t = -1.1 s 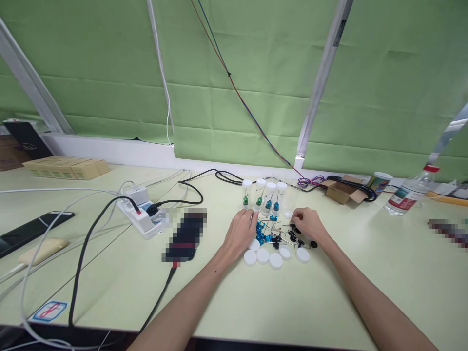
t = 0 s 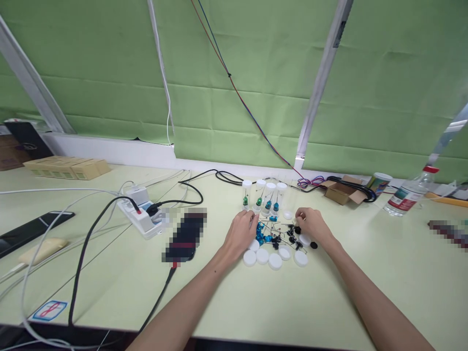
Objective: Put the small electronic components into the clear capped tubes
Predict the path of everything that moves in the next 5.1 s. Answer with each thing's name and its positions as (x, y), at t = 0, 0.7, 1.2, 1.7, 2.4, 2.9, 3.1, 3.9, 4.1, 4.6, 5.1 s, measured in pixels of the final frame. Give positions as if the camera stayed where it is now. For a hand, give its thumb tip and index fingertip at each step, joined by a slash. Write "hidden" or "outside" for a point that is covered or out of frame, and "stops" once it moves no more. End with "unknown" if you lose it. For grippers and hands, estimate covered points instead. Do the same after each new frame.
left hand: (258, 214)/(258, 225) (258, 215)/(259, 225) (258, 215)/(259, 226) (258, 215)/(258, 225) (258, 215)/(258, 226) (252, 216)/(257, 221) (248, 218)/(253, 219) (256, 225)/(258, 226) (256, 226)/(258, 226) (255, 224)/(259, 228) (256, 222)/(259, 228)
right hand: (302, 219)/(295, 221) (296, 220)/(292, 223) (294, 221)/(290, 224) (292, 222)/(290, 225) (295, 221)/(294, 222) (299, 222)/(291, 221) (299, 221)/(291, 220) (291, 214)/(288, 218) (287, 215)/(284, 220) (273, 221)/(270, 225) (262, 229)/(258, 228)

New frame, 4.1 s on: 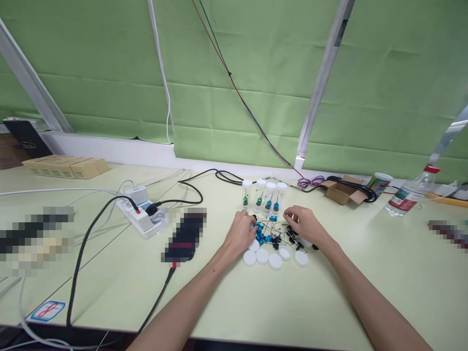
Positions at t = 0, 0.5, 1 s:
right hand: (287, 215)/(284, 220) (273, 221)/(270, 225) (262, 229)/(258, 228)

